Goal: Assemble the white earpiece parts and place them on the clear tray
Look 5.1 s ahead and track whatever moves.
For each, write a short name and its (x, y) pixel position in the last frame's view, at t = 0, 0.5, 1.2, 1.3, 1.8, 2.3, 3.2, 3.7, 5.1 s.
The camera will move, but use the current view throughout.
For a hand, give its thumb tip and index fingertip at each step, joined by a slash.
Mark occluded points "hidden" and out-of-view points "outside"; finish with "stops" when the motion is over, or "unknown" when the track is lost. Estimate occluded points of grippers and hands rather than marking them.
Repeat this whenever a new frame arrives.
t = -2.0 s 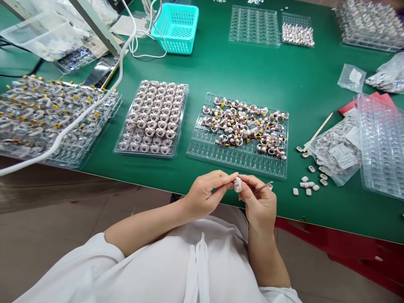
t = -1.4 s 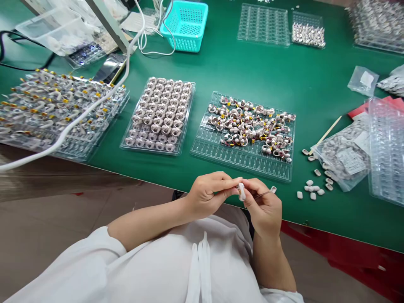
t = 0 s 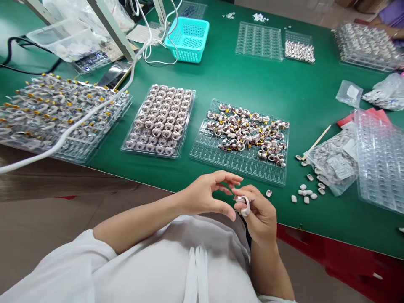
white earpiece: (244, 205) (245, 213) (237, 198) (238, 194) (231, 199) (234, 201) (217, 199) (132, 133) (146, 131)
metal tweezers: (254, 210) (260, 218) (244, 204) (245, 203) (242, 209) (239, 222) (238, 213) (238, 207) (257, 202)
left hand: (236, 221)/(242, 182) (244, 229)/(256, 193) (240, 225)/(247, 187) (239, 202)/(239, 188) (237, 193)/(232, 195) (236, 212)/(241, 194) (216, 196)/(219, 192) (137, 131)/(140, 131) (232, 167)/(232, 165)
right hand: (237, 204)/(234, 192) (239, 208)/(231, 210) (238, 200)/(233, 188) (239, 198)/(237, 183) (236, 200)/(234, 187) (234, 206)/(233, 192) (223, 200)/(220, 185) (225, 198)/(220, 186) (243, 195)/(241, 185)

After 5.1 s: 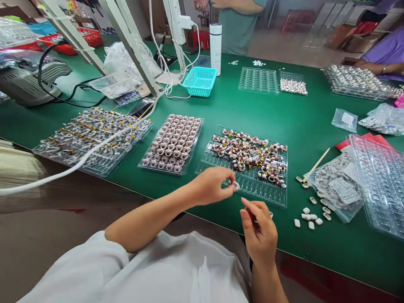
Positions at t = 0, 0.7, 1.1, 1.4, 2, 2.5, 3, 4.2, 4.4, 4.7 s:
white earpiece: (235, 185) (240, 211) (237, 211) (236, 211) (238, 208) (236, 207) stops
metal tweezers: (255, 222) (254, 208) (249, 213) (248, 208) (252, 208) (249, 208) (247, 221) (249, 210) stops
left hand: (232, 186)/(233, 184) (236, 216)/(240, 208) (233, 210)/(236, 206) (238, 202)/(238, 203) (237, 205)/(238, 203) (235, 202)/(236, 202) (237, 202)/(235, 201) (235, 208)/(237, 204) stops

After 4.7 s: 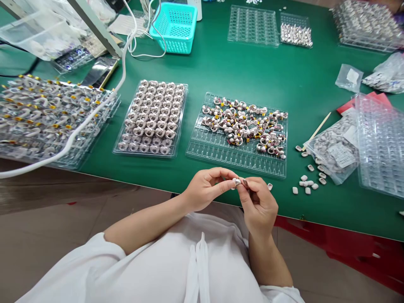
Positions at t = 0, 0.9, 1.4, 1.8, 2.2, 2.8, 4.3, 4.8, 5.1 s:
white earpiece: (237, 183) (235, 185) (232, 192) (231, 196) (235, 194) (229, 205) (232, 183) (233, 186) (233, 186)
metal tweezers: (248, 187) (249, 201) (244, 191) (244, 194) (250, 192) hidden (255, 187) (246, 194) (249, 190)
left hand: (236, 184)/(237, 181) (234, 185)/(240, 186) (236, 190)/(231, 186) (237, 195)/(232, 190) (238, 195)/(239, 186) (234, 202)/(236, 196) (236, 183)/(235, 180) (234, 186)/(236, 183) (235, 186)/(237, 183)
right hand: (240, 188)/(239, 186) (239, 190)/(238, 185) (237, 194)/(235, 191) (235, 197)/(234, 196) (240, 197)/(238, 192) (241, 200)/(229, 198) (240, 184)/(240, 184) (241, 190)/(236, 186) (242, 190)/(240, 189)

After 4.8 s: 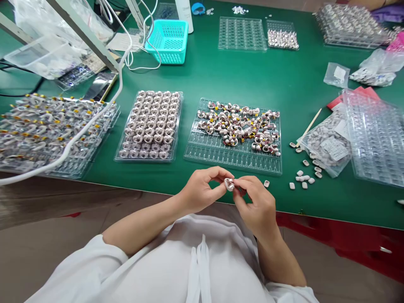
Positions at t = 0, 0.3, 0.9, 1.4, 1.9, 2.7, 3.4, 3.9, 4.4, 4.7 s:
metal tweezers: (242, 191) (245, 187) (248, 188) (242, 192) (240, 192) (240, 182) (237, 176) (236, 181) (237, 184) (240, 194)
left hand: (230, 184)/(232, 182) (231, 184)/(233, 181) (236, 181)/(234, 181) (235, 192)/(232, 186) (228, 191)/(229, 187) (231, 186)/(233, 182) stops
right hand: (237, 188)/(232, 183) (238, 188)/(236, 187) (237, 188)/(237, 184) (235, 193)/(232, 187) (232, 192)/(229, 189) (233, 186)/(232, 188) (231, 181)/(230, 182) (229, 182)/(226, 184) (230, 185)/(225, 185) (231, 190)/(225, 189)

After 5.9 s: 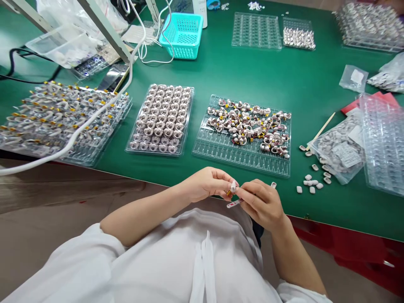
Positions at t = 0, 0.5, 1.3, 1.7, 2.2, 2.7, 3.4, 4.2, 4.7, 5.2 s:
white earpiece: (234, 188) (234, 181) (235, 184) (236, 185) (237, 190) (237, 191) (235, 178) (236, 180) (236, 186) (238, 185)
metal tweezers: (235, 203) (268, 194) (255, 189) (249, 186) (249, 188) (249, 190) (249, 189) (255, 184) (258, 191) (258, 186)
left hand: (238, 188)/(236, 187) (239, 183)/(237, 179) (235, 186)/(237, 184) (236, 186)/(241, 180) (237, 188)/(244, 185) (237, 189)/(244, 189) (239, 176)/(239, 174) (236, 180)/(239, 177) (237, 186)/(241, 181) (236, 184)/(244, 179)
right hand: (244, 199)/(234, 195) (258, 191)/(253, 181) (246, 190)/(241, 181) (238, 187)/(239, 183) (240, 188)/(242, 187) (239, 190)/(243, 192) (239, 189)/(243, 184) (240, 185)/(236, 187) (241, 188)/(239, 190) (242, 185)/(241, 185)

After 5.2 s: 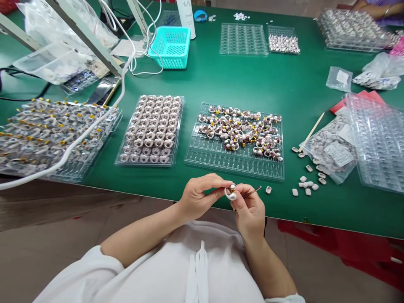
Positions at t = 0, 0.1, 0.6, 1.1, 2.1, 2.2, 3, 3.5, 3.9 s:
metal tweezers: (251, 193) (252, 192) (249, 196) (251, 196) (236, 222) (238, 226) (241, 231) (272, 201) (261, 222)
small white earpiece cap: (268, 190) (268, 190) (268, 190) (268, 190) (268, 190) (268, 190) (268, 190) (269, 190) (244, 197)
left hand: (228, 192)/(236, 186) (228, 192)/(235, 187) (225, 197)/(231, 195) (229, 199)/(235, 194) (232, 192)/(231, 189) (233, 193)/(230, 190) (236, 194)/(235, 193) (237, 188)/(235, 187) (235, 190)/(235, 188)
right hand: (235, 193)/(234, 193) (234, 193)/(235, 193) (232, 200)/(234, 197) (234, 196)/(236, 195) (233, 202)/(232, 196) (233, 202)/(232, 197) (238, 210)/(234, 205) (274, 194)/(268, 188) (249, 202)/(245, 199)

